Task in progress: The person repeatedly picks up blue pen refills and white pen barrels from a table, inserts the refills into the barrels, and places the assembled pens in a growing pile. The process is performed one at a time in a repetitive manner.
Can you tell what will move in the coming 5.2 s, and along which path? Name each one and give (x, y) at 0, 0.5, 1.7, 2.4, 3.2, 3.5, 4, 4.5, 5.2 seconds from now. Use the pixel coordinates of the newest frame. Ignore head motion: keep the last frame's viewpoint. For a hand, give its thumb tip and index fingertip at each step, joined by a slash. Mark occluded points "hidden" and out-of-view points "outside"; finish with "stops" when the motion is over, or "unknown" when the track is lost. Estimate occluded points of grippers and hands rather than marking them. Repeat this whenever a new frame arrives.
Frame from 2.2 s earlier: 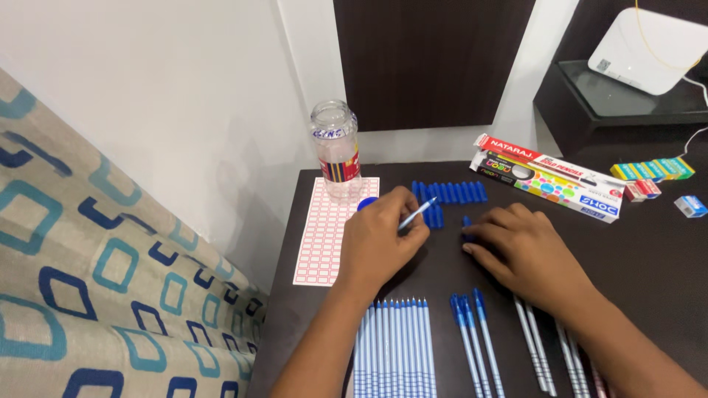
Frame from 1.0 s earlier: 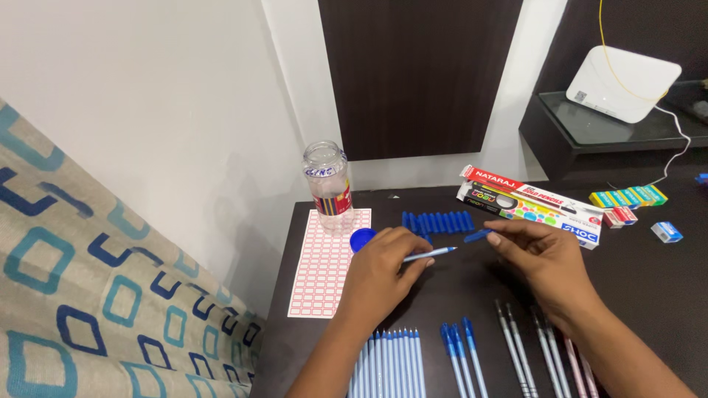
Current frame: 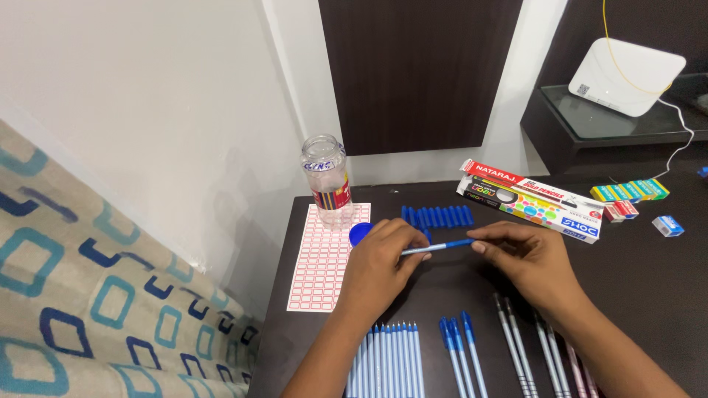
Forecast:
light blue striped pen: (418, 251) (419, 252) (420, 255) (497, 337) (483, 369) stops
blue pen cap: (460, 243) (458, 244) (451, 250) (481, 291) (473, 326) stops
light blue striped pen: hidden hidden hidden hidden (348, 389) (348, 389) (348, 389) (339, 391) (354, 269)
left hand: (428, 256)/(421, 246) (426, 256)/(419, 250) (432, 260)/(425, 253) (446, 255)/(424, 262) (397, 240)/(379, 255) (334, 333)/(316, 347) (326, 389)/(307, 388) (344, 379)/(319, 384) (360, 285)/(336, 288)
right hand: (478, 250)/(471, 237) (477, 250)/(470, 237) (472, 256)/(466, 244) (478, 275)/(475, 273) (461, 317)/(467, 311) (459, 319)/(469, 318) (485, 251)/(489, 260) (513, 231)/(508, 241) (447, 264)/(437, 248)

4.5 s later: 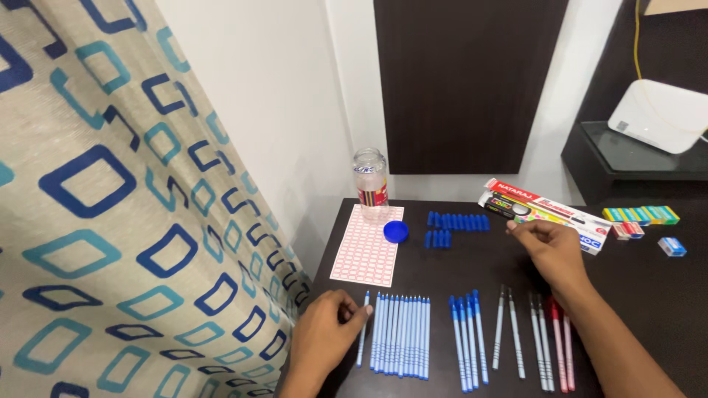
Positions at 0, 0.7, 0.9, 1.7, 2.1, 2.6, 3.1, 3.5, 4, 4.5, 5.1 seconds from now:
light blue striped pen: (363, 328) (383, 238) (407, 215) (425, 238) (434, 243) (433, 246) (435, 250) (435, 250) (496, 300) (485, 328) (489, 340)
blue pen cap: (441, 238) (441, 238) (445, 238) (485, 227) (491, 220) (470, 227) (464, 233) (459, 235) (492, 265) (482, 292) (483, 302)
left hand: (368, 313)/(349, 316) (386, 244)/(369, 246) (412, 215)/(398, 214) (426, 237)/(418, 232) (439, 239)/(437, 231) (441, 243)/(444, 233) (443, 242)/(447, 234) (446, 240)/(446, 236) (440, 231)/(436, 233) (404, 250)/(394, 252) (378, 317)/(362, 313)
right hand: (512, 226)/(510, 235) (457, 248)/(451, 236) (453, 249)/(443, 231) (480, 231)/(482, 213) (496, 217)/(495, 205) (481, 222)/(475, 216) (476, 228)/(470, 220) (473, 228)/(467, 222) (489, 248)/(485, 244) (475, 279)/(481, 277) (480, 296)/(484, 290)

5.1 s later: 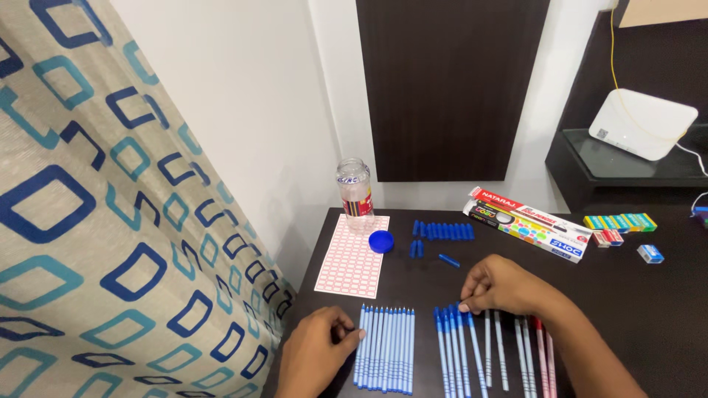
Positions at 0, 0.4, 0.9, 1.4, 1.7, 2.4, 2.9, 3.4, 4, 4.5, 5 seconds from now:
light blue striped pen: (358, 345) (356, 339) (375, 261) (412, 247) (422, 251) (423, 247) (427, 252) (426, 252) (426, 259) (425, 260) (446, 308)
blue pen cap: (449, 260) (450, 260) (455, 257) (459, 243) (470, 234) (469, 237) (460, 243) (458, 245) (451, 251) (450, 253) (448, 272)
left hand: (361, 335)/(345, 331) (356, 332)/(340, 328) (379, 267)/(364, 267) (415, 251)/(413, 241) (422, 253)/(422, 244) (424, 245)/(421, 238) (424, 246)/(421, 239) (422, 246)/(419, 240) (427, 251)/(420, 248) (427, 251)/(421, 249) (410, 223)/(407, 232)
right hand: (465, 311)/(469, 304) (460, 266)/(457, 252) (461, 266)/(456, 248) (464, 250)/(460, 231) (470, 236)/(462, 223) (484, 233)/(479, 229) (474, 236)/(468, 236) (472, 238)/(467, 240) (465, 243)/(463, 245) (463, 247)/(459, 246) (452, 257)/(445, 249)

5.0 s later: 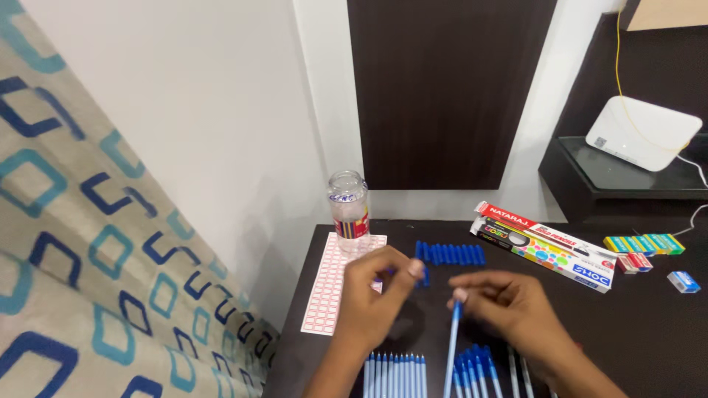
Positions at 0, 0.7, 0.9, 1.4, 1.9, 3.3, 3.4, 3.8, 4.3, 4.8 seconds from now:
light blue striped pen: (452, 348) (447, 393) (447, 393) (447, 393) (447, 393) (447, 393) (447, 393) (447, 393) (447, 393) hidden
blue pen cap: (457, 310) (440, 359) (440, 359) (440, 359) (440, 359) (440, 359) (440, 359) (440, 359) (440, 359) hidden
light blue striped pen: (366, 377) (366, 377) outside (335, 355) (411, 270) (425, 279) (425, 279) (429, 281) (438, 317) (439, 385)
blue pen cap: hidden (422, 285) (422, 285) (426, 278) (450, 307) (468, 271) (466, 270) (461, 274) (463, 279) (431, 342)
left hand: (422, 266)/(417, 275) (358, 394)/(334, 396) (350, 392)/(334, 393) (340, 367)/(323, 365) (419, 275)/(412, 264) (431, 287)/(419, 279) (429, 288)/(418, 280) (438, 289)/(424, 284) (454, 296)/(436, 300) (367, 371)/(347, 374)
right hand: (466, 297)/(455, 285) (425, 358)/(424, 348) (427, 336)/(429, 330) (436, 318)/(428, 284) (451, 315)/(450, 299) (481, 273)/(474, 259) (483, 277)/(477, 263) (480, 279)/(472, 268) (472, 278)/(462, 263) (433, 342)/(425, 335)

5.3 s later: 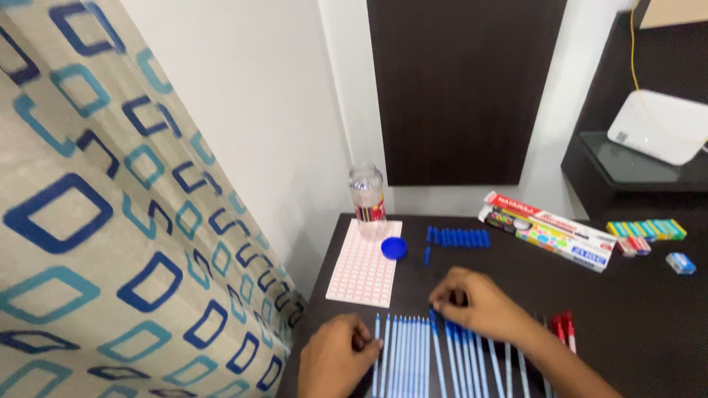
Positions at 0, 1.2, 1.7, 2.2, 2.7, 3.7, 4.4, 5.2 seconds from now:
light blue striped pen: (375, 354) (423, 239) (426, 242) (423, 237) (427, 240) (456, 243) (462, 243) (462, 250)
blue pen cap: (427, 255) (427, 255) hidden hidden hidden (484, 232) (479, 239) (478, 243)
left hand: (378, 346)/(361, 340) (434, 259)/(416, 254) (436, 259)/(422, 248) (434, 259)/(414, 251) (427, 262)/(418, 250) (448, 245)/(456, 244) (455, 246)/(458, 240) (454, 251)/(458, 248)
right hand: (438, 308)/(435, 304) (461, 269)/(455, 257) (464, 268)/(460, 260) (467, 266)/(461, 256) (467, 267)/(460, 257) (499, 226)/(497, 226) (493, 233)/(492, 230) (485, 238)/(485, 238)

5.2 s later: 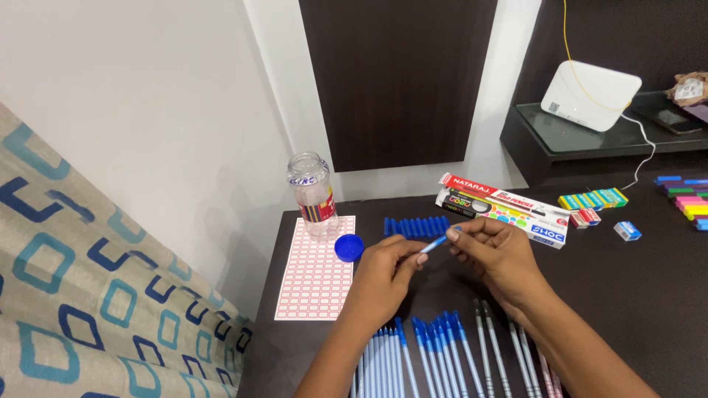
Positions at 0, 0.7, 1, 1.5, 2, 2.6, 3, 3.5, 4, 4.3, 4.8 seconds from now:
light blue striped pen: (428, 249) (420, 340) (424, 354) (426, 373) stops
blue pen cap: (445, 238) (414, 298) (415, 318) (417, 338) (413, 322) stops
light blue striped pen: hidden (358, 368) (358, 368) (358, 368) (347, 382) (329, 321) (381, 242) (406, 251) (410, 248) (414, 247) (416, 246)
blue pen cap: (448, 226) (448, 226) (448, 226) (448, 226) (448, 226) (455, 225) (469, 242) (467, 236) (454, 228) stops
left hand: (423, 257)/(427, 252) (401, 233)/(394, 252) (396, 230)/(391, 251) (364, 294)/(350, 310) (348, 377)/(336, 371) (330, 336)/(313, 337) (384, 246)/(371, 246) (410, 256)/(399, 247) (414, 254)/(406, 246) (418, 255)/(409, 247) (420, 258)/(414, 248)
right hand: (454, 234)/(452, 233) (412, 303)/(407, 293) (409, 324)/(407, 316) (405, 334)/(396, 325) (411, 311)/(407, 301) (453, 260)/(458, 223) (465, 253)/(477, 241) (471, 246)/(466, 217) (470, 226)/(466, 216) stops

